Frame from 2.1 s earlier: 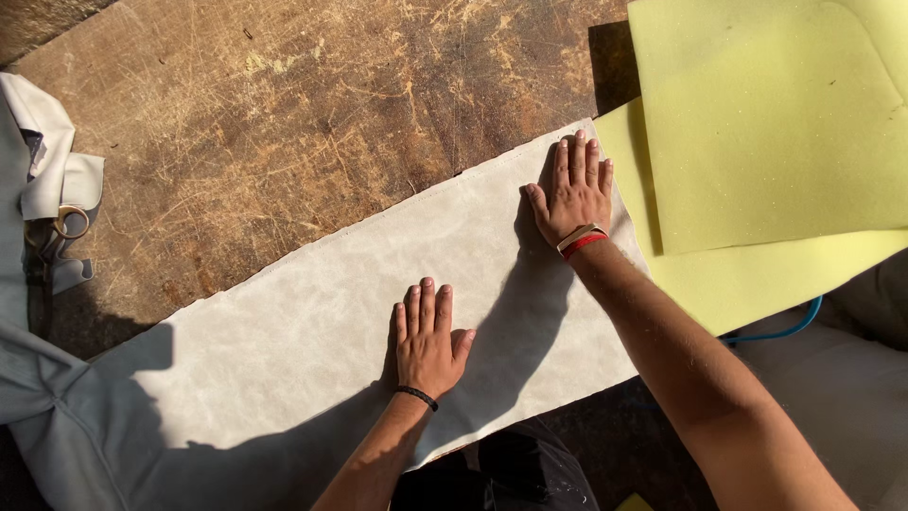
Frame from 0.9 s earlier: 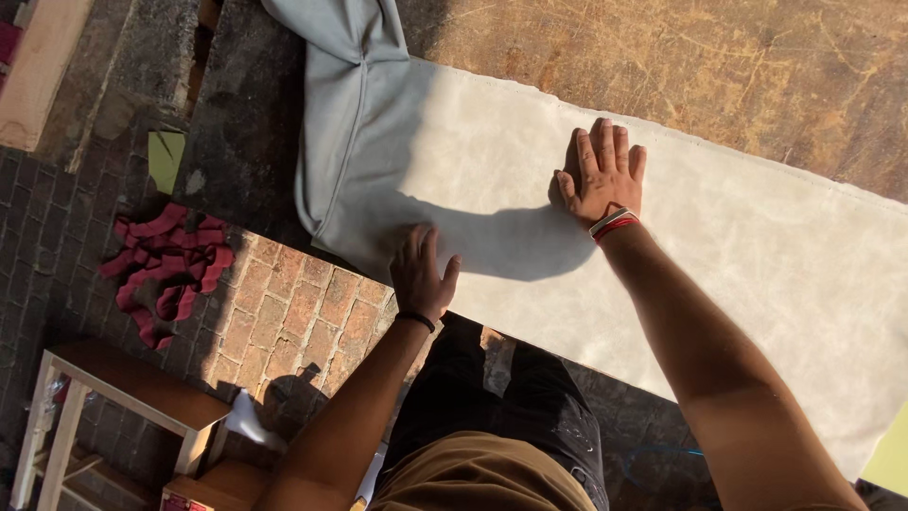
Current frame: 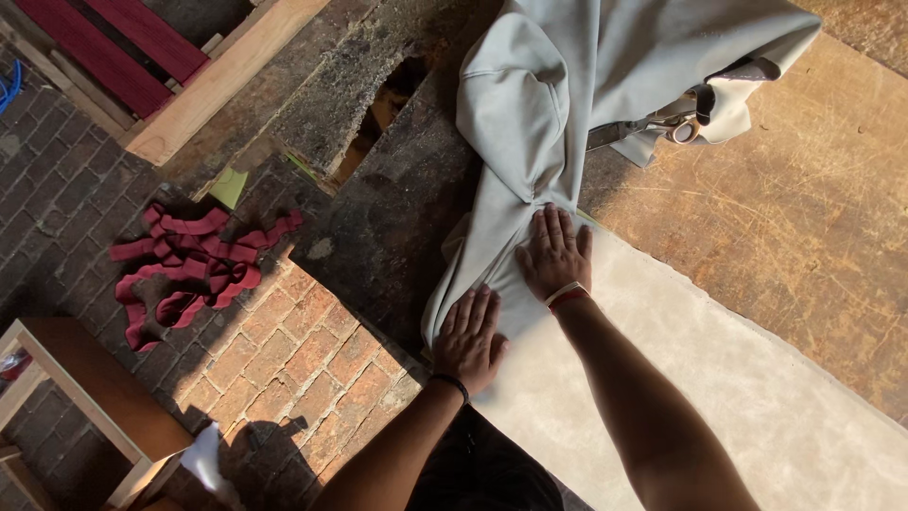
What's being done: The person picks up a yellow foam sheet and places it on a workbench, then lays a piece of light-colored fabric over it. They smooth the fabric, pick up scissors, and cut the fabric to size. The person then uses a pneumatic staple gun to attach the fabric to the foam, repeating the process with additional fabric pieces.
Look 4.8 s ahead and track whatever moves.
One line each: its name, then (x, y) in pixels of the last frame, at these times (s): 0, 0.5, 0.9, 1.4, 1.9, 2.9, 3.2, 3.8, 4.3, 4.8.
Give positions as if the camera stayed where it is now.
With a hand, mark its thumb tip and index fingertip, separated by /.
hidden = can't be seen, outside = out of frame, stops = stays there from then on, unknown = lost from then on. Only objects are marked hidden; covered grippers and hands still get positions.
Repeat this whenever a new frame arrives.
light grey fabric cover: (582, 284) (581, 260) (581, 321) stops
large metal scissors: (653, 128) (653, 128) (653, 128) (653, 128) (653, 128) (653, 128) (653, 148) (722, 442) outside outside
left hand: (507, 340)/(492, 292) (481, 341)/(486, 305) (425, 214)/(432, 212) (352, 197)/(362, 198) (351, 226)/(363, 224) (523, 308)/(558, 248) (511, 299)/(539, 241) (507, 285)/(540, 226) (599, 510)/(625, 462) outside
right hand: (521, 246)/(544, 207) (520, 244)/(543, 202) (538, 251)/(568, 210) (489, 236)/(503, 214) (477, 266)/(511, 241) (664, 210)/(674, 194) (674, 144)/(673, 133) (688, 465)/(684, 490) outside outside

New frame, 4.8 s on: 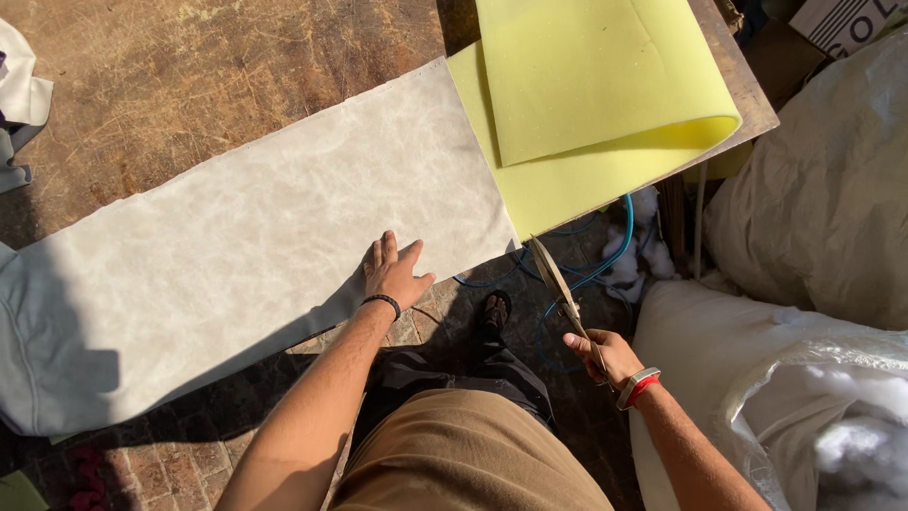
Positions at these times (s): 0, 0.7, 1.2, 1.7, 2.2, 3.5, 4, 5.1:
large metal scissors: (567, 302) (547, 286) (532, 264) (525, 247) (505, 205) (488, 159) (490, 118) (252, 246)
left hand: (432, 279)/(416, 239) (433, 292)/(426, 239) (430, 291)/(425, 236) (428, 289)/(423, 236) (427, 283)/(424, 235) (454, 186)/(443, 139) (454, 186)/(443, 132) (279, 381)/(276, 375)
right hand: (564, 334)/(577, 353) (546, 324)/(556, 337) (525, 298)/(538, 300) (523, 278)/(532, 298) (502, 235)/(514, 256) (485, 189)/(495, 213) (492, 152)/(504, 176) (289, 262)/(313, 260)

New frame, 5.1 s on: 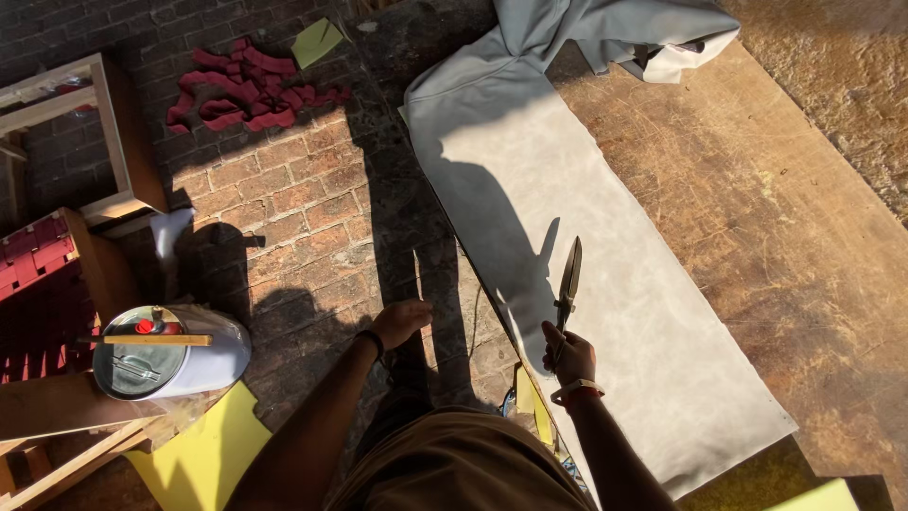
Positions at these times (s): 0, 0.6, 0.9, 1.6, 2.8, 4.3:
light grey fabric cover: (560, 213) (560, 213) (560, 213) (560, 213) (504, 207) (451, 74)
large metal scissors: (565, 302) (443, 177) (440, 86) (454, 58) stops
left hand: (432, 315)/(432, 304) (321, 216)/(328, 218) (303, 177)/(311, 181) (396, 125)/(403, 132) (454, 259)/(475, 243) (188, 75)/(196, 78)
right hand: (546, 324)/(547, 342) (432, 205)/(433, 218) (426, 106)/(424, 120) (491, 215)/(492, 218) outside (318, 59)/(323, 62)

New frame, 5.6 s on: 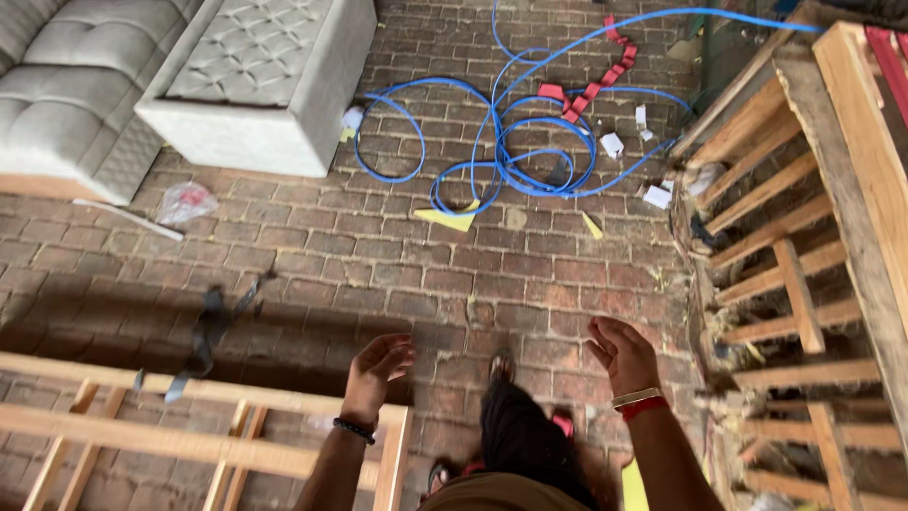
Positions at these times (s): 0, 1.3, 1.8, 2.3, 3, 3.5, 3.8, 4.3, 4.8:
left hand: (399, 351)/(407, 340) outside outside outside outside outside outside outside outside
right hand: (609, 327)/(603, 321) (509, 9)/(510, 15) outside outside outside outside outside outside outside

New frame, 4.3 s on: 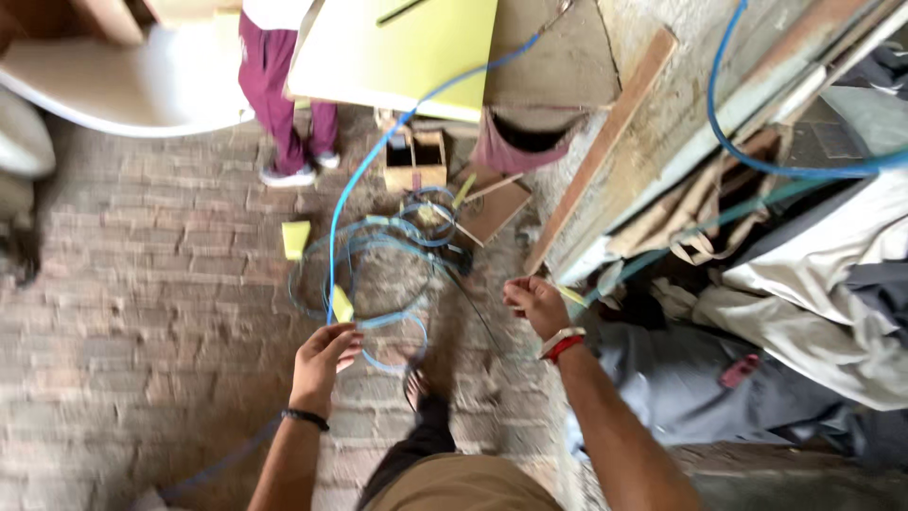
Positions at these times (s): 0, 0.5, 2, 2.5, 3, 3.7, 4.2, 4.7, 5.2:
blue air hose: (348, 192) (348, 192) (322, 390) outside outside outside outside hidden hidden
left hand: (344, 336)/(351, 329) (327, 251)/(329, 248) (344, 340)/(324, 339) outside outside outside unknown
right hand: (510, 286)/(509, 287) (513, 131)/(516, 129) (324, 62)/(332, 67) (52, 219)/(56, 215) outside outside outside unknown

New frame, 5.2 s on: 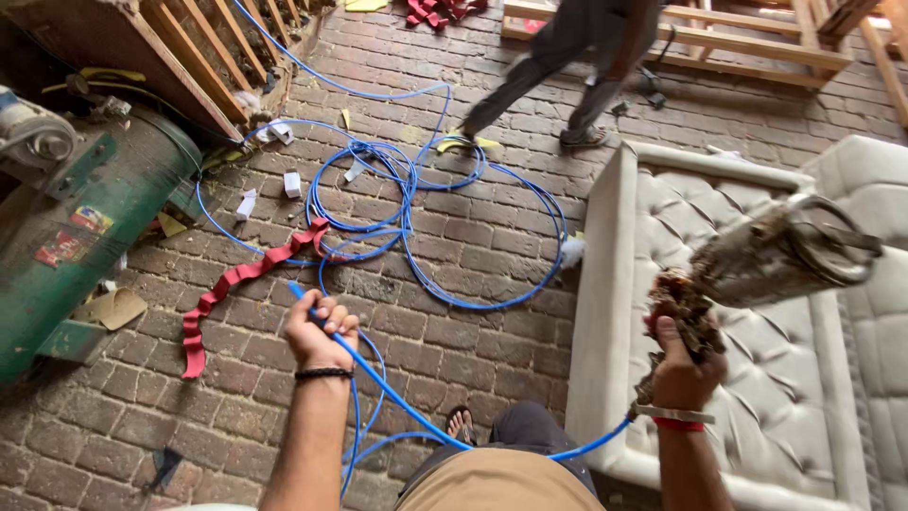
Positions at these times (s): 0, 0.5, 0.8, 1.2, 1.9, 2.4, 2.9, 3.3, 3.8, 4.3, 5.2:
glue-crusted spray gun: (724, 284) (673, 68) outside outside outside outside outside outside outside outside outside
blue air hose: (340, 341) (397, 138) (391, 84) (341, 57) (296, 97) outside outside outside outside outside outside
left hand: (307, 292)/(311, 303) (375, 96)/(378, 105) (362, 48)/(367, 62) (311, 41)/(312, 41) (253, 90)/(248, 88) outside outside outside outside outside outside
right hand: (666, 318)/(674, 307) (643, 100)/(643, 96) (593, 10)/(597, 7) outside outside outside outside outside outside outside outside

